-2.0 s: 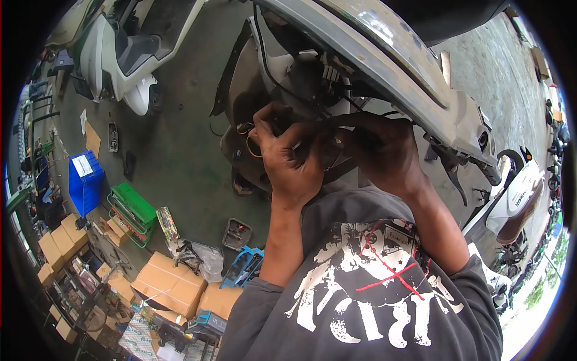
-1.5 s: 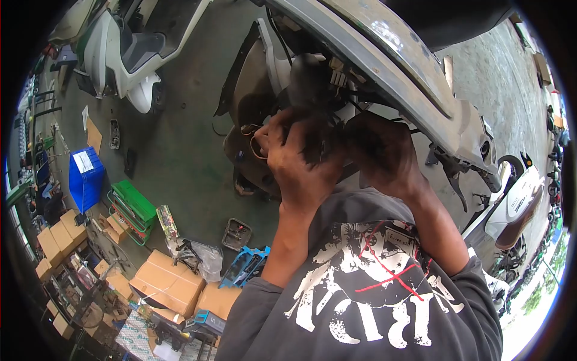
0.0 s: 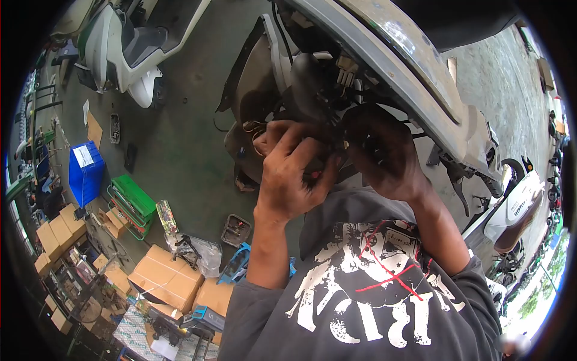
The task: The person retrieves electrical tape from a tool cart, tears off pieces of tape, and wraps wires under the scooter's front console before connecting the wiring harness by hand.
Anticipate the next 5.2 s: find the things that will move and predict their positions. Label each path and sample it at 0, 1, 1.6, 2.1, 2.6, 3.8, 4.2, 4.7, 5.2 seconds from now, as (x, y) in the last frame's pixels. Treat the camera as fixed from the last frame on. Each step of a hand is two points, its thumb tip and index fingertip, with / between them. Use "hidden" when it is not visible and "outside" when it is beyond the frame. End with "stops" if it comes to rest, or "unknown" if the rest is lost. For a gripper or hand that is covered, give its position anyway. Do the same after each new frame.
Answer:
left hand: (329, 160)/(328, 153) (302, 151)/(300, 141) (327, 146)/(327, 138) (331, 142)/(324, 136) (328, 140)/(323, 118) (334, 159)/(325, 146) (327, 155)/(322, 147) (330, 149)/(320, 139) (320, 144)/(316, 133)
right hand: (357, 146)/(351, 139) (350, 162)/(343, 134) (351, 157)/(347, 128) (350, 144)/(346, 129) (350, 148)/(348, 127) (348, 144)/(340, 101) (349, 144)/(341, 104) (351, 143)/(339, 107) (343, 143)/(344, 133)

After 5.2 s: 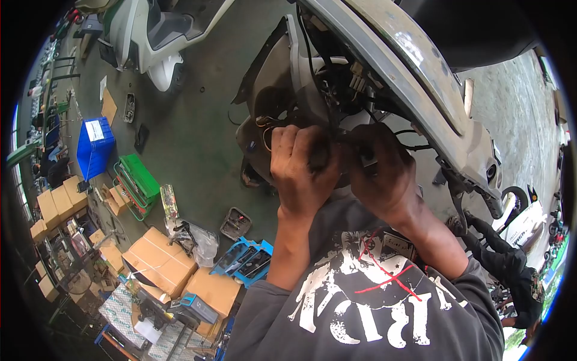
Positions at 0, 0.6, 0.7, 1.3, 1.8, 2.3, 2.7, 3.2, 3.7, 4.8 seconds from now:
black wiring harness with white connector: (337, 137) (335, 136) (334, 135) (338, 136) (336, 134) (347, 128) (317, 123) (353, 152) (365, 158) (321, 97)
left hand: (327, 143)/(324, 132) (328, 154)/(326, 140) (330, 153)/(326, 140) (320, 138)/(323, 133) (315, 133)/(310, 124) (331, 132)/(351, 116) (296, 131)/(307, 110) (332, 170)/(349, 157) (351, 175)/(363, 162) (309, 82)/(311, 72)
right hand: (349, 144)/(351, 134) (348, 148)/(351, 137) (348, 149)/(351, 138) (364, 194)/(363, 171) (344, 186)/(338, 166) (353, 193)/(348, 180) (356, 193)/(348, 172) (350, 190)/(350, 175) (371, 181)/(369, 173) (345, 129)/(344, 96)

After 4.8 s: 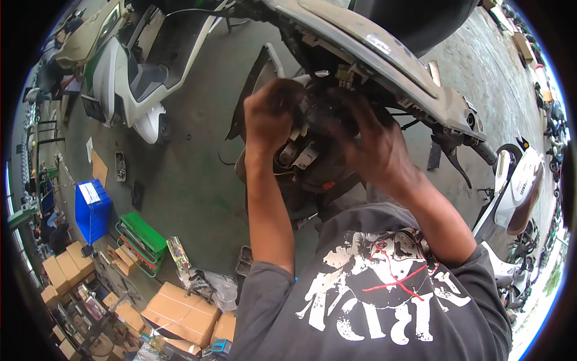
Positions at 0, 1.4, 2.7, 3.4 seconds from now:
black wiring harness with white connector: (314, 106) (333, 117) (346, 126) (346, 118)
left hand: (299, 98)/(299, 88) (317, 80)/(328, 62) (350, 82)/(337, 59) (336, 78)/(329, 66)
right hand: (342, 125)/(335, 97) (348, 115)/(346, 78) (369, 149)/(372, 124) (350, 155)/(365, 105)

